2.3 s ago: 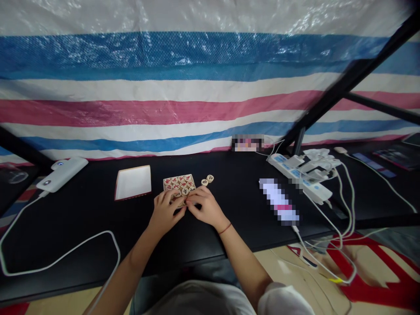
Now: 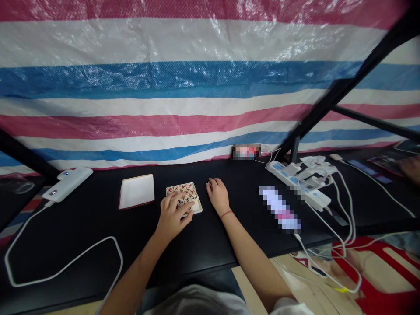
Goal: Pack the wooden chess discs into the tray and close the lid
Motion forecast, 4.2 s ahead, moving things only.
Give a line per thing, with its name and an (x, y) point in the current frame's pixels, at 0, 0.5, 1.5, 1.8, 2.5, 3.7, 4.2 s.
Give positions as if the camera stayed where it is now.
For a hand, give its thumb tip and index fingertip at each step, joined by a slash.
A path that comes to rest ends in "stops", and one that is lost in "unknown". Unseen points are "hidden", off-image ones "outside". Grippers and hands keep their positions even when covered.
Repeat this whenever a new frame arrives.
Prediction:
pair of wooden chess discs: (210, 184) (208, 189) (194, 199) (194, 198) (195, 207) stops
left hand: (190, 210)/(193, 205) (195, 211)/(193, 211) (195, 201)/(194, 201) (191, 200)/(193, 197) (194, 206)/(196, 209) (193, 208)/(199, 213) (187, 211)/(193, 204)
right hand: (209, 184)/(208, 180) (205, 190)/(207, 185) (196, 202)/(195, 198) (201, 194)/(199, 196) (211, 189)/(211, 186) (210, 189)/(210, 187) (205, 197)/(208, 193)

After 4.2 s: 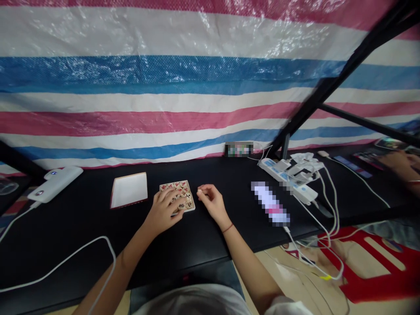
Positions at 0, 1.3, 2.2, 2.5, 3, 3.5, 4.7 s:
cardboard box lid: (129, 190) (128, 191) (171, 190) (174, 193) (173, 189) (172, 185) (174, 185)
left hand: (180, 208)/(186, 201) (146, 198)/(143, 194) (157, 195)/(158, 190) (161, 198)/(159, 192) (159, 197)/(157, 193) (157, 191)/(157, 190) (150, 185)/(150, 191)
right hand: (198, 193)/(201, 190) (193, 204)/(193, 198) (185, 187)/(186, 179) (187, 192)/(189, 185) (182, 193)/(187, 185) (183, 187)/(186, 181) (194, 180)/(195, 187)

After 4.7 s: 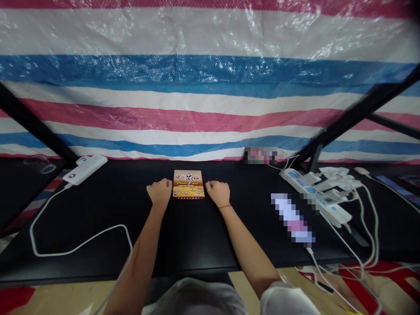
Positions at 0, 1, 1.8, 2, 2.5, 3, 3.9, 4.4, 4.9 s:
cardboard box lid: (188, 184) (187, 184) (192, 190) (192, 189) (189, 189) (183, 181) (162, 189) (154, 191) (146, 189)
left hand: (166, 181)/(166, 187) (172, 179)/(173, 174) (176, 186)/(179, 180) (178, 184)/(179, 180) (190, 190)/(187, 181) (189, 191)/(188, 174) (169, 179)/(167, 180) (167, 181)/(166, 181) (163, 185)/(161, 192)
right hand: (209, 182)/(210, 189) (204, 180)/(202, 179) (205, 182)/(203, 183) (205, 179)/(200, 180) (203, 175)/(200, 172) (211, 180)/(209, 177) (205, 183)/(201, 185) (199, 183)/(194, 180) (196, 184)/(193, 183)

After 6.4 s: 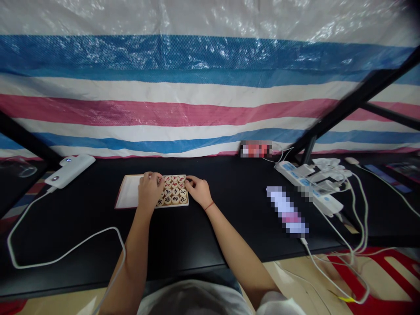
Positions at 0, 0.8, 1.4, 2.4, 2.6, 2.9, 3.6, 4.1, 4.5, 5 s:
wooden chess disc, red character: hidden hidden hidden hidden (161, 176) (174, 176) (200, 166) stops
left hand: (162, 179)/(161, 178) (162, 174)/(162, 172) (160, 179)/(159, 179) (161, 180)/(162, 181) (162, 176)/(163, 176) (173, 175)/(173, 176) (166, 174)/(162, 165) (166, 175)/(164, 168) (166, 175)/(165, 169) (162, 177)/(163, 176)
right hand: (187, 181)/(184, 179) (193, 169)/(193, 167) (193, 173)/(190, 172) (188, 175)/(186, 179) (188, 176)/(185, 174) (177, 183)/(173, 178) (201, 168)/(200, 166) (200, 170)/(199, 167) (200, 169)/(199, 166) (200, 168)/(200, 163)

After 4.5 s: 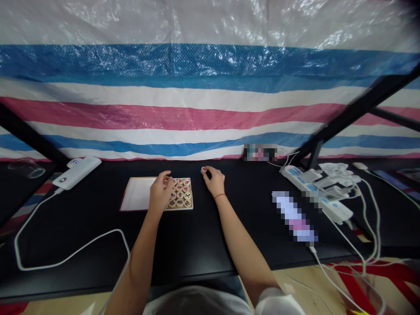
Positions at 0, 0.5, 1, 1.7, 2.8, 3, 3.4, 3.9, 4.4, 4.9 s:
wooden chess disc, red character: hidden hidden hidden (186, 180) (205, 173) stops
wooden chess disc, red character: hidden hidden hidden (182, 178) (185, 179) (187, 180) (209, 171) stops
left hand: (171, 178)/(170, 172) (167, 180)/(167, 179) (172, 181)/(170, 183) (183, 178)/(182, 177) (185, 183)/(184, 176) (185, 185)/(186, 178) (188, 185)/(188, 174) (188, 186)/(189, 176) (189, 186)/(190, 178) (188, 185)/(191, 179)
right hand: (204, 172)/(203, 169) (204, 171)/(204, 167) (189, 181)/(189, 178) (185, 184)/(184, 176) (196, 179)/(196, 175) (186, 185)/(186, 180) (206, 172)/(205, 168) (209, 173)/(207, 168) (207, 174)/(208, 165) (203, 173)/(202, 165)

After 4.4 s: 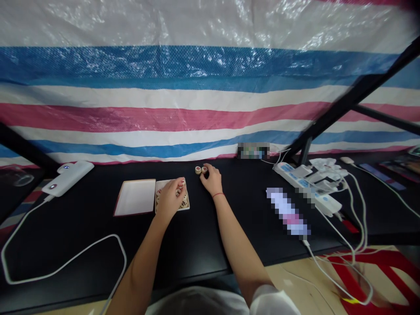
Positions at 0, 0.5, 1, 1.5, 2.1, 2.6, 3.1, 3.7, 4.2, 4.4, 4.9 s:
left hand: (184, 187)/(185, 179) (184, 186)/(186, 180) (184, 187)/(186, 181) (183, 187)/(186, 182) (184, 187)/(187, 184) (184, 187)/(188, 185) (183, 187)/(187, 184) (176, 185)/(180, 182) (172, 183)/(169, 187) (175, 183)/(173, 186) (175, 178)/(174, 179)
right hand: (203, 174)/(203, 165) (198, 173)/(197, 165) (199, 172)/(196, 167) (198, 172)/(196, 167) (197, 173)/(195, 168) (202, 175)/(200, 169) (202, 173)/(203, 168) (202, 172)/(202, 164) (181, 182)/(181, 181) (182, 182)/(181, 182) (178, 185)/(178, 178)

